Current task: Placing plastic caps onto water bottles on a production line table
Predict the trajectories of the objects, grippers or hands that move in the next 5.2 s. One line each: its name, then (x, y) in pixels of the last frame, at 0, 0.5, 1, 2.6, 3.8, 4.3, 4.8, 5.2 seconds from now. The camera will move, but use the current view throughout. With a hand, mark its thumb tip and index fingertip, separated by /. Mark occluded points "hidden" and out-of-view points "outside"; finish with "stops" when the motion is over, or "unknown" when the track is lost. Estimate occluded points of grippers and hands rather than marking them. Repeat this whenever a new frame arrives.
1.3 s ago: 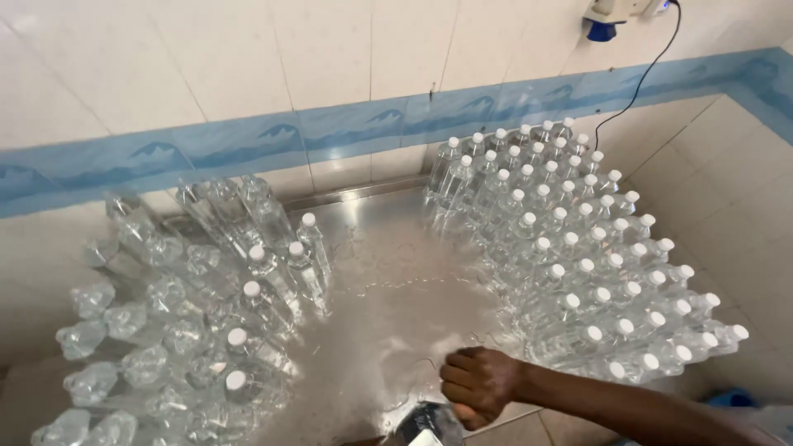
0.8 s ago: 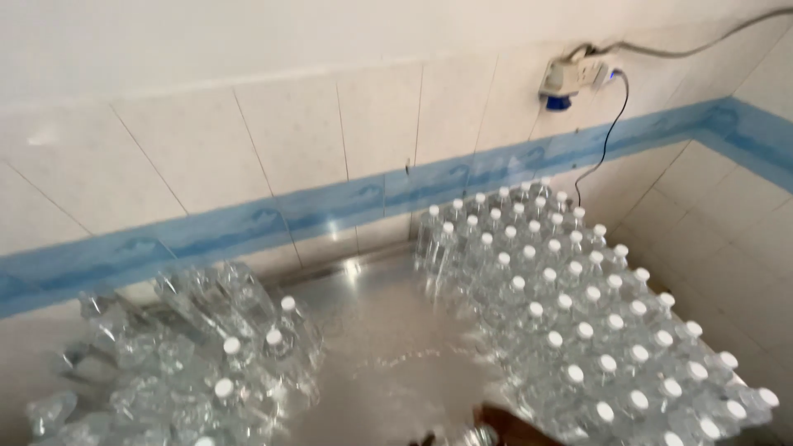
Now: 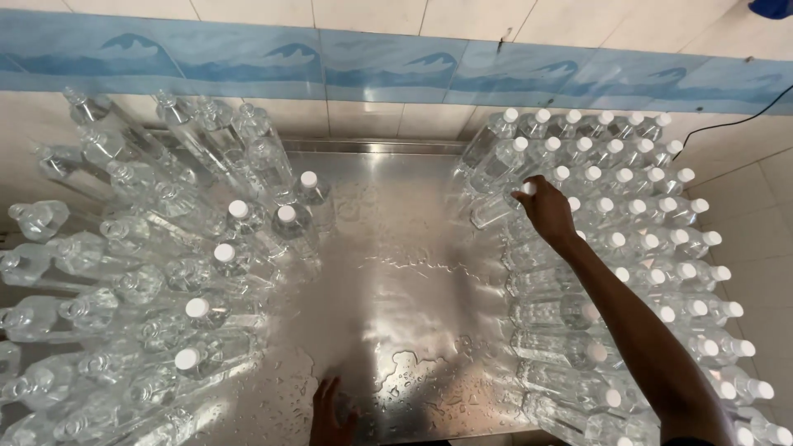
clear water bottle with white cap: (299, 238) (299, 238) (299, 238) (331, 371) (362, 399) outside (405, 346) (470, 260)
left hand: (357, 402)/(339, 372) (360, 394)/(347, 365) (336, 426)/(321, 398) (318, 404)/(316, 372) (358, 428)/(382, 376) outside (413, 376)/(418, 325) (400, 313)/(389, 274)
right hand: (513, 191)/(527, 186) (510, 177)/(525, 166) (304, 221)/(318, 193) (320, 335)/(318, 309) unknown

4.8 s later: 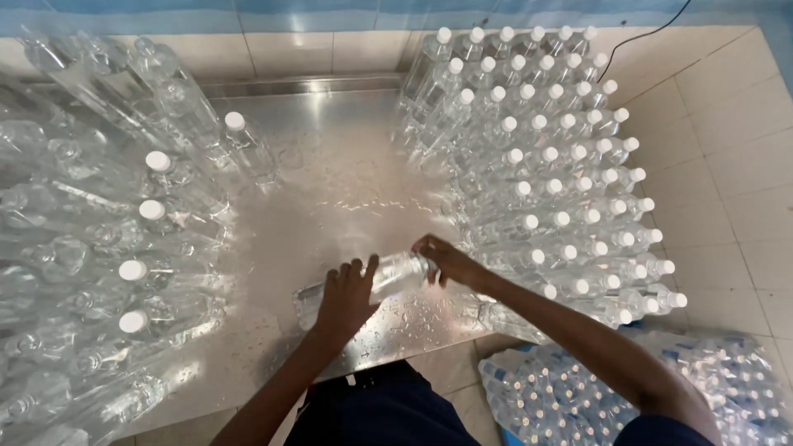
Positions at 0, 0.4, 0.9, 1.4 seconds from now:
clear water bottle with white cap: (365, 284) (420, 192) (452, 157) (458, 153)
left hand: (375, 307)/(373, 259) (354, 248)/(337, 211) (316, 331)/(307, 313) (322, 340)/(311, 319)
right hand: (420, 253)/(416, 257) (436, 184)/(445, 173) (465, 132)/(478, 129) (467, 133)/(478, 122)

